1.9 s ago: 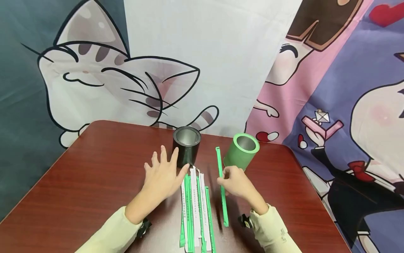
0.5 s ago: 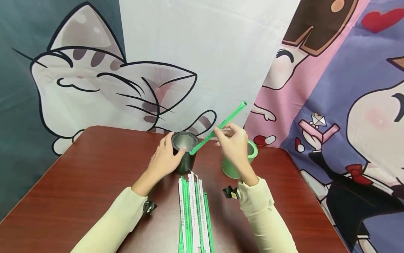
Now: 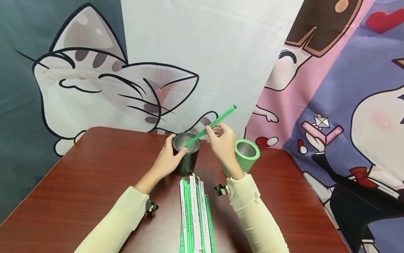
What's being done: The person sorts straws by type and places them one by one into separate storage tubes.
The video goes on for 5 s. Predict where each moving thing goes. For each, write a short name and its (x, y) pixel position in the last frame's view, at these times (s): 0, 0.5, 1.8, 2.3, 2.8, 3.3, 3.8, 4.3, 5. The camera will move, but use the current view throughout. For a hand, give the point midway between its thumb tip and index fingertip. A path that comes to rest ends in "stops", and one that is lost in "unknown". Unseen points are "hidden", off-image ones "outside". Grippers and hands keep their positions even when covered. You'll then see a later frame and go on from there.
green wrapped straw: (210, 126) (197, 140) (195, 135) stops
green wrapped straw: (211, 226) (211, 226) (211, 226) (211, 229) (227, 229) (230, 215) (230, 190) (227, 175) (227, 140)
right hand: (207, 127) (198, 131) (207, 189) (208, 210) (214, 207) (219, 190) (227, 172) (230, 157) (241, 136)

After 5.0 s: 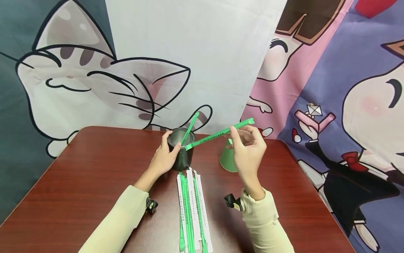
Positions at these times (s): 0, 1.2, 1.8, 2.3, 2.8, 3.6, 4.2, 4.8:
green wrapped straw: (220, 134) (197, 137) stops
white wrapped straw: (206, 212) (206, 212) (206, 212) (206, 212) (206, 212) (214, 212) (214, 208) (213, 186)
right hand: (234, 129) (207, 134) (202, 153) (201, 167) (199, 180) (202, 184) (203, 179) (208, 161)

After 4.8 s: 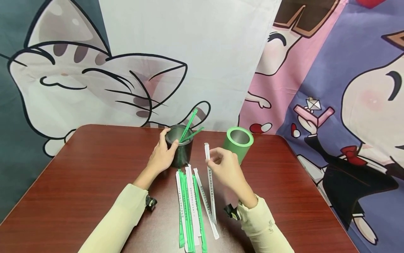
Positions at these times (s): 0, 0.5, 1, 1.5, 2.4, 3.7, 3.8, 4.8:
white wrapped straw: (211, 183) (211, 148) (216, 131) (213, 126) (198, 126) (187, 139) stops
right hand: (206, 158) (218, 135) (228, 126) (225, 121) (205, 119) (203, 140) (202, 142) (197, 170)

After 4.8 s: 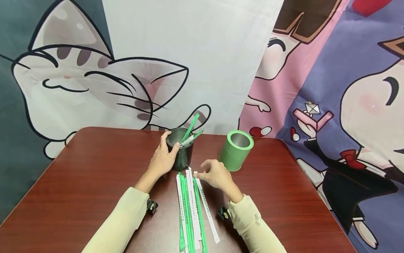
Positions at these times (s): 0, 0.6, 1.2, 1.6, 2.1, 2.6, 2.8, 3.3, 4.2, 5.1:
white wrapped straw: (206, 207) (207, 208) (209, 208) (211, 209) (210, 200) (207, 192) (207, 187) (208, 168) (222, 136) (210, 133)
right hand: (197, 172) (198, 184) (200, 190) (203, 192) (203, 182) (203, 175) (204, 172) (209, 159) (228, 137) (215, 133)

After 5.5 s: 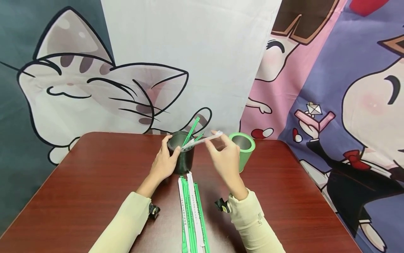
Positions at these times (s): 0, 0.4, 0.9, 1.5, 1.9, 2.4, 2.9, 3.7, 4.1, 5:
white wrapped straw: (203, 141) (189, 143) stops
green wrapped straw: (183, 231) (183, 231) (183, 231) (183, 231) (183, 231) (183, 231) (183, 231) (183, 231) (183, 231) (175, 225)
left hand: (174, 141) (175, 141) (175, 140) (174, 140) (174, 140) (175, 140) (171, 139) (175, 169) (178, 181) (177, 189)
right hand: (207, 136) (206, 139) (210, 141) (223, 138) (239, 138) (245, 140) stops

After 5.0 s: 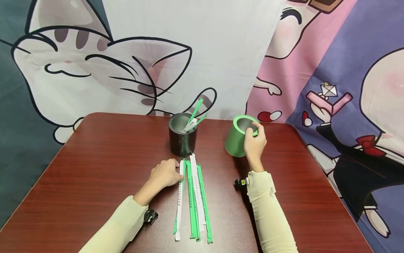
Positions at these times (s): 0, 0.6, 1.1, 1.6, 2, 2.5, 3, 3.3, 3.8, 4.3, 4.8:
white wrapped straw: (180, 200) (177, 197) (177, 198) (183, 198) (187, 187) (198, 158) (208, 135) (214, 124) (225, 112) (234, 123) (245, 129)
left hand: (180, 172) (180, 171) (182, 170) (188, 171) (193, 162) (194, 141) (205, 128) (211, 118) (223, 108) (231, 115) (234, 119)

